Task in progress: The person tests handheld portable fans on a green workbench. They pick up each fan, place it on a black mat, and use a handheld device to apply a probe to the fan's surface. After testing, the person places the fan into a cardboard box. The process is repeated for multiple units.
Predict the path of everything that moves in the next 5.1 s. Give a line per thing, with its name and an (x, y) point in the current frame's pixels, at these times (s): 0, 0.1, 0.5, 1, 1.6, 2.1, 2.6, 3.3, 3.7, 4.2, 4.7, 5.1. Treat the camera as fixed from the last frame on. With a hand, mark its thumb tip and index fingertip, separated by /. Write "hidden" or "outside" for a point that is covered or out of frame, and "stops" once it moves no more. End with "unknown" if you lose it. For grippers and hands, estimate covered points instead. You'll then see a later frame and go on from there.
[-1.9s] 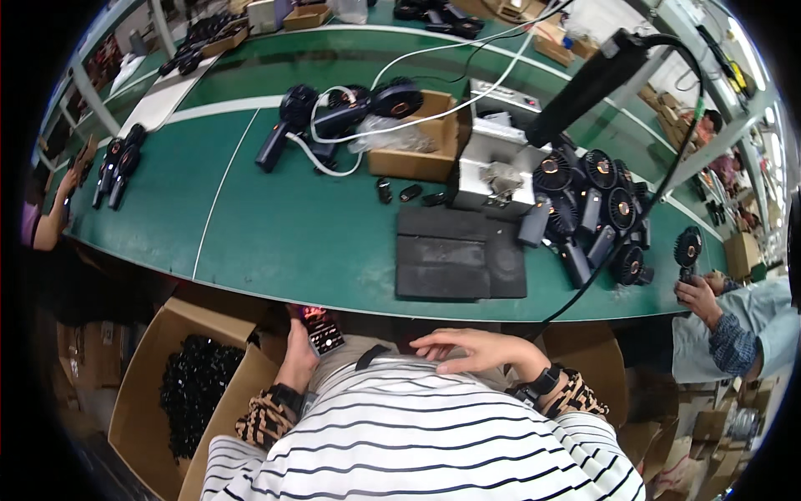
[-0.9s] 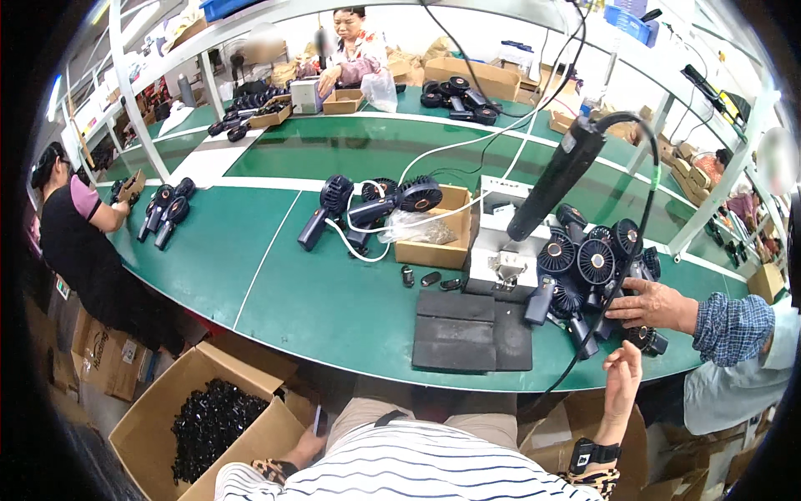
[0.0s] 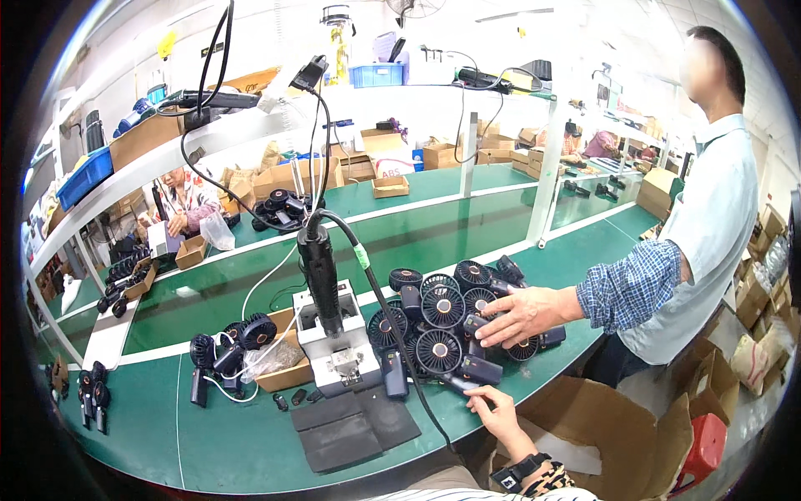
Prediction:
navy handheld fan: (456, 358) (456, 358) (456, 358) (456, 358) (456, 358) (456, 358) (456, 358) (456, 358) (456, 358) (491, 334) (408, 378) (361, 400)
navy handheld fan: (458, 317) (458, 317) (458, 317) (458, 317) (458, 317) (458, 317) (458, 317) (458, 317) (458, 317) (458, 317) (460, 337) (461, 352)
left hand: (324, 479)/(315, 470) (324, 482)/(316, 474) outside outside (321, 494)/(316, 493) outside outside outside outside (338, 430)/(335, 409) (401, 423)/(400, 401) (341, 426)/(335, 402)
right hand: (474, 398)/(466, 393) (473, 398)/(467, 395) (472, 399)/(470, 396) (471, 399)/(468, 395) (469, 399)/(465, 395) (471, 395)/(467, 392) (475, 393)/(471, 391) (479, 392)/(474, 391) (461, 403)/(457, 358) (489, 349)/(503, 311) (432, 383)/(449, 339) (461, 370)/(465, 334)

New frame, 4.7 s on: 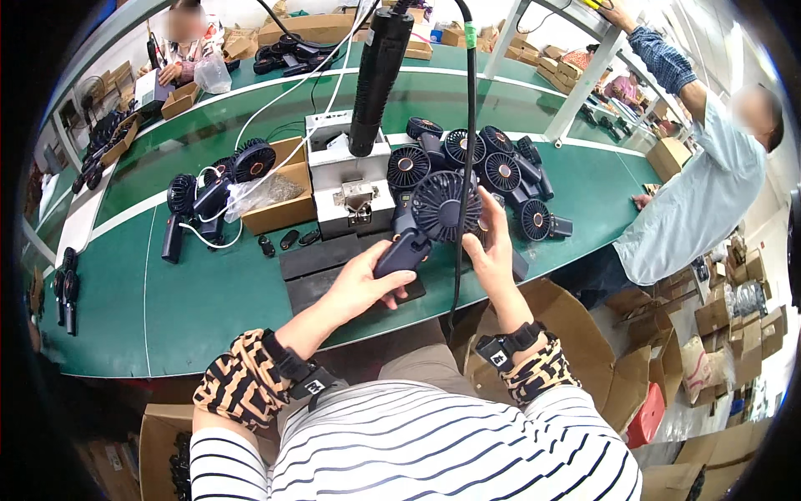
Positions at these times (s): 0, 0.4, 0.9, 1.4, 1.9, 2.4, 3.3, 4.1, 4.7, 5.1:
black electric screwdriver: (377, 81) (377, 81) (377, 81) (377, 81) (377, 81) (377, 81) (377, 81) (377, 81) (417, 105) (392, 114)
navy handheld fan: (428, 225) (369, 244) (374, 274) (372, 273) stops
navy handheld fan: (480, 207) (482, 213) (448, 166) (475, 250) (475, 265) (568, 182) (444, 114) (433, 154) hidden hidden
left hand: (413, 276)/(412, 251) (342, 274)/(340, 243) (352, 294)/(351, 258) unknown
right hand: (457, 234)/(480, 191) (477, 232)/(493, 193) (442, 189)/(461, 148) (518, 239)/(536, 201) (501, 273)/(487, 235) (560, 195)/(579, 185) (439, 125)/(455, 104) (405, 87)/(424, 35) (467, 74)/(414, 56) (433, 92)/(385, 73)

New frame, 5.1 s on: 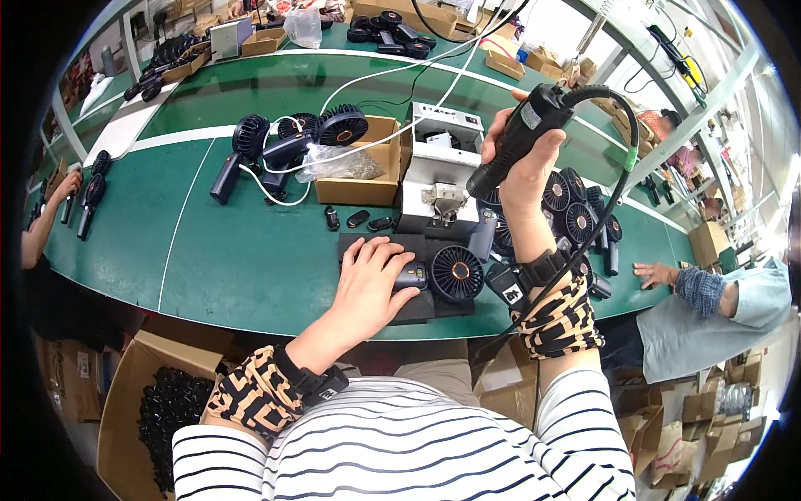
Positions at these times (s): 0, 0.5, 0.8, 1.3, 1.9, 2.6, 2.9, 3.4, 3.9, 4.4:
black electric screwdriver: (518, 138) (506, 138) (493, 145) (498, 186) (488, 207) (496, 149) (501, 173) (496, 232) (493, 271) (540, 221)
right hand: (568, 135)/(512, 92) (564, 137)/(502, 79) (549, 139)/(491, 89) (568, 195)/(488, 116) (548, 220)/(470, 158) (553, 149)/(499, 92) (567, 176)/(498, 107) (566, 255)/(494, 163) (560, 301)/(486, 203) (629, 243)/(542, 138)

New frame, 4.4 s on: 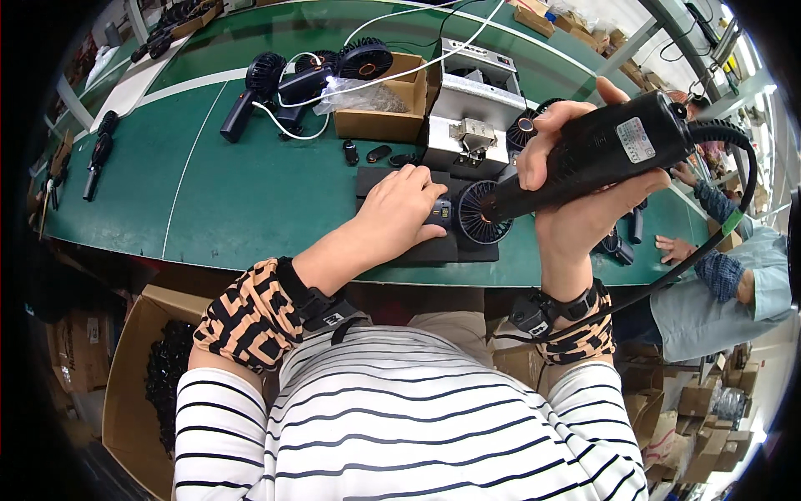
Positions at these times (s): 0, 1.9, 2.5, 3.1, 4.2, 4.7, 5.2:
black electric screwdriver: (588, 153) (624, 165) (616, 184) (621, 147) (532, 119) (522, 144) (560, 81)
navy handheld fan: (453, 212) (128, 178) stops
navy handheld fan: hidden (522, 144) (525, 160) (444, 212) (452, 212) stops
left hand: (436, 229)/(442, 187) (204, 135)/(202, 111) (515, 213)/(520, 199) (397, 254)/(403, 245) (431, 231)/(434, 193) stops
right hand: (680, 190)/(588, 71) (678, 175)/(633, 118) (670, 185)/(636, 136) (682, 153)/(630, 87) (600, 129)/(526, 56) (588, 164)/(504, 94) (621, 93)/(557, 26)

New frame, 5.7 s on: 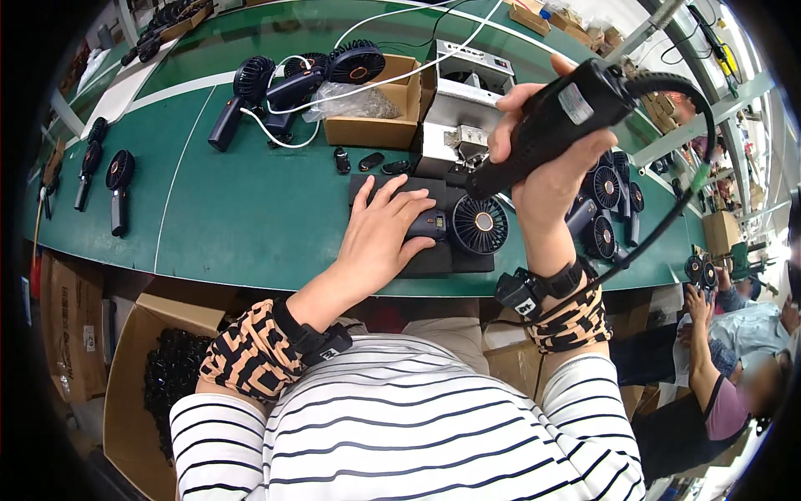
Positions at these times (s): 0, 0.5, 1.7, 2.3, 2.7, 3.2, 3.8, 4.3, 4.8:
black electric screwdriver: (551, 125) (538, 179) (576, 195) (574, 199) (634, 183) (666, 201) (644, 181) (541, 83) (539, 105)
navy handheld fan: (448, 224) (447, 224) (375, 180) (137, 167) (122, 182) stops
navy handheld fan: (547, 211) (547, 211) (547, 211) (547, 211) (547, 211) (543, 209) (455, 216) (451, 223) (451, 222)
left hand: (427, 242)/(430, 203) (426, 241)/(432, 202) (376, 209)/(361, 183) (152, 186)/(136, 183) (229, 152)/(229, 123) (545, 251)/(558, 245) (421, 240)/(410, 197) (428, 244)/(431, 200) (431, 241)/(432, 200)
right hand: (630, 147)/(545, 56) (613, 215)/(536, 104) (660, 218)/(589, 123) (648, 209)/(594, 135) (687, 198)/(642, 130) (712, 218)/(672, 151) (696, 189)/(646, 120) (603, 90)/(544, 27) (606, 112)/(540, 39)

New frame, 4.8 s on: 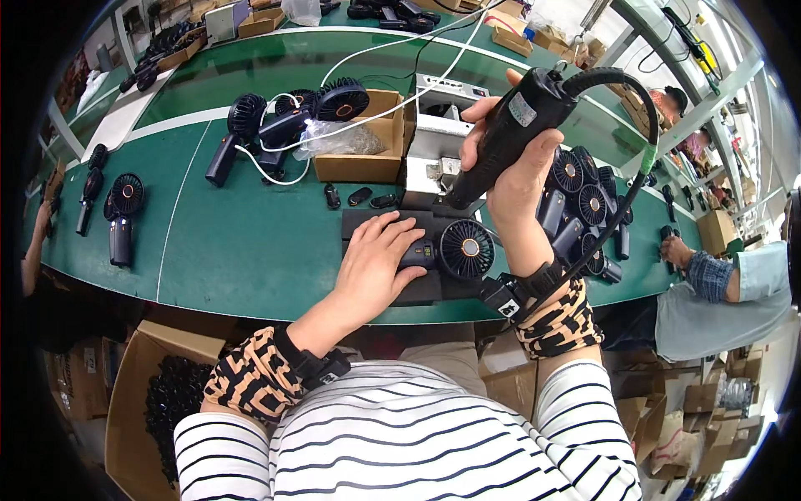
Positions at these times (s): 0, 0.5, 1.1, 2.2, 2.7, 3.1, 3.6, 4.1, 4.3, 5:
black electric screwdriver: (509, 135) (511, 120) (502, 167) (515, 124) (519, 200) (511, 205) (517, 257) (563, 215) (547, 211) (588, 195)
navy handheld fan: (437, 252) (440, 253) (437, 253) (438, 252) (438, 253) (437, 252) (439, 254) (365, 211) (316, 194) (139, 212)
left hand: (419, 270)/(419, 231) (421, 271)/(421, 233) (422, 270)/(421, 233) (423, 271)/(420, 234) (421, 269)/(422, 232) (421, 270)/(423, 231) (420, 272)/(426, 230) (367, 241)/(352, 217) (322, 221)/(312, 208) (175, 208)/(159, 174)
right hand: (572, 136)/(510, 69) (568, 121)/(510, 62) (565, 178)/(494, 102) (572, 129)/(516, 66) (588, 226)/(511, 123) (579, 233)/(508, 136) (572, 300)/(500, 183) (644, 225)/(572, 141) (622, 217)/(549, 141) (646, 198)/(596, 139)

